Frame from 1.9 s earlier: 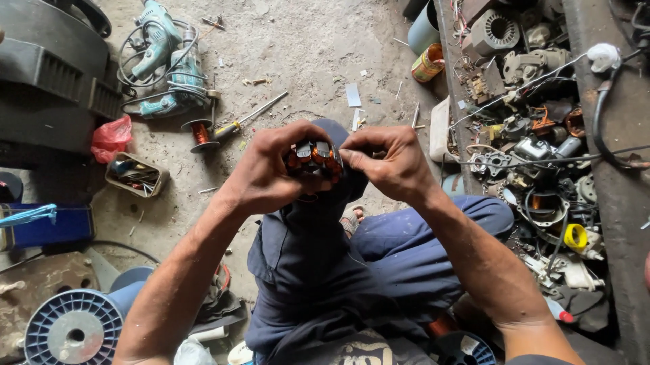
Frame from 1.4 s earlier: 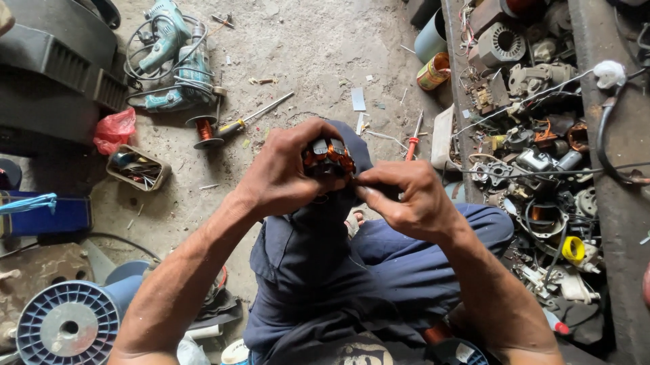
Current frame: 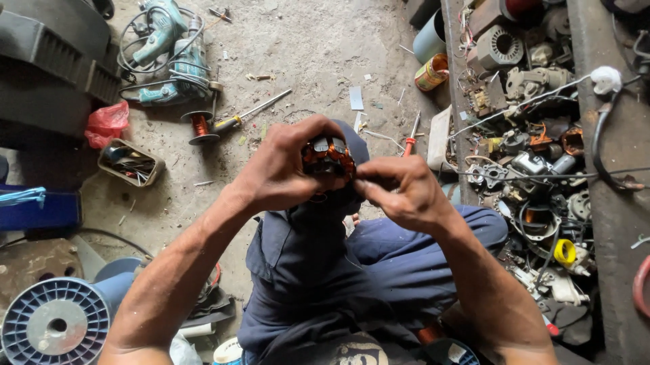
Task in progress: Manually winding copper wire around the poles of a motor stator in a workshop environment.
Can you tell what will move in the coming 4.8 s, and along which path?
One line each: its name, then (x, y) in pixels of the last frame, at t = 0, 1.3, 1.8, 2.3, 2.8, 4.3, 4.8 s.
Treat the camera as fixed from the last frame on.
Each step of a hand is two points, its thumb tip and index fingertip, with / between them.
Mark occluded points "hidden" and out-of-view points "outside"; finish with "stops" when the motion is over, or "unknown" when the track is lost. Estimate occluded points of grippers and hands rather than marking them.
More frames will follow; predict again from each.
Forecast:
thin copper wire strand: (355, 178) (356, 162) (365, 160) (352, 154) (361, 183) (368, 166) (361, 144)
right hand: (357, 183)/(349, 184) (360, 167)/(351, 167) (369, 160)/(367, 162) (356, 155)/(353, 154) (368, 193)/(360, 196) (375, 167)/(367, 168) (364, 146)/(363, 149)

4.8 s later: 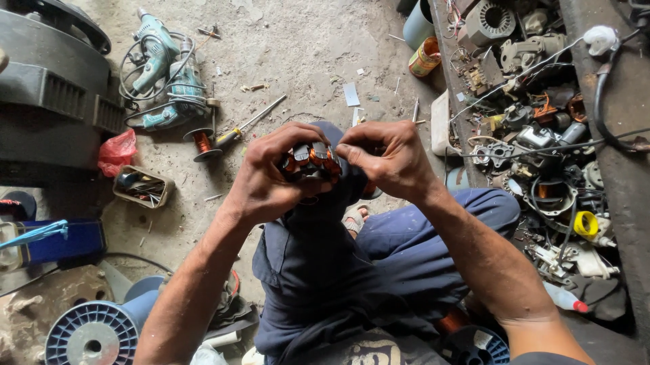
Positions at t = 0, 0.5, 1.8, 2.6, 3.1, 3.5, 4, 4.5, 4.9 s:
motor stator with copper coils: (310, 168) (311, 166) (314, 165) (363, 120) (322, 142) (329, 143) (327, 148) (324, 153) (324, 153)
thin copper wire strand: (337, 147) (344, 178) (351, 170) (402, 137) (362, 153) (359, 153) (356, 155) (350, 138) (350, 139)
small spool of copper wire: (370, 190) (370, 190) (370, 190) (387, 172) (364, 213) stops
left hand: (333, 187)/(328, 147) (334, 185)/(325, 143) (340, 181)/(329, 139) (393, 141)/(380, 88) (352, 152)/(333, 109) (354, 163)/(338, 119) (345, 168)/(337, 129) (343, 171)/(343, 134) (342, 174)/(341, 136)
right hand: (340, 148)/(339, 151) (352, 186)/(346, 191) (360, 171)/(349, 173) (411, 151)/(399, 151) (374, 156)/(360, 142) (368, 160)/(353, 161) (364, 150)/(355, 154) (352, 136)/(358, 139) (353, 141)/(355, 143)

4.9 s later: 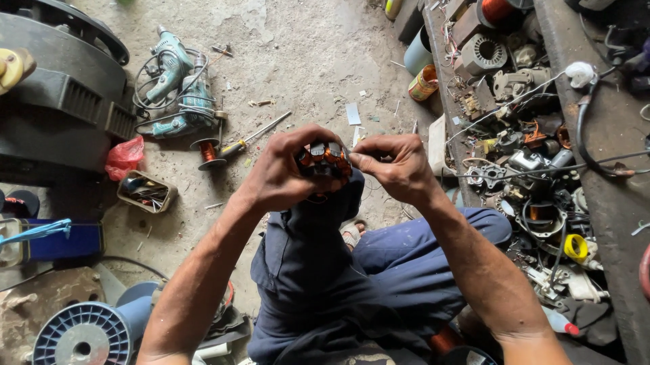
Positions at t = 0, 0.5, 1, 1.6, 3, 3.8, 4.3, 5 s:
motor stator with copper coils: (324, 166) (327, 168) (326, 166) (324, 172) (323, 170) (323, 174) (329, 170) (313, 174)
thin copper wire strand: (349, 154) (354, 182) (356, 170) (348, 157) (350, 171) (351, 179) (351, 182) (342, 171)
left hand: (340, 187)/(341, 150) (344, 186)/(339, 148) (341, 189)/(343, 151) (341, 193)/(344, 156) (344, 183)/(338, 156) (338, 191)/(338, 155) (345, 185)/(340, 152) (334, 190)/(332, 161)
right hand: (352, 157)/(353, 158) (360, 185)/(351, 190) (362, 164)/(356, 166) (347, 158)/(351, 162) (357, 161)/(358, 164) (357, 184)/(344, 185) (357, 184)/(351, 187) (347, 165)/(344, 165)

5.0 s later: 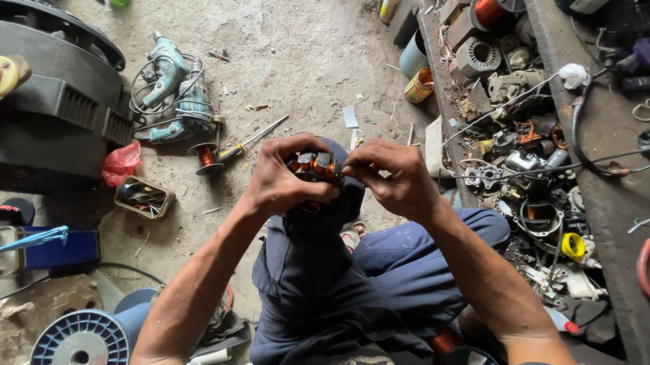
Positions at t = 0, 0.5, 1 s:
motor stator with copper coils: (313, 174) (312, 184) (310, 215)
thin copper wire strand: (342, 170) (338, 177) (335, 201)
left hand: (334, 190)/(332, 161) (334, 201)/(328, 175) (310, 229)/(325, 222)
right hand: (346, 164)/(344, 165) (337, 176)/(340, 178) (339, 204)/(339, 205)

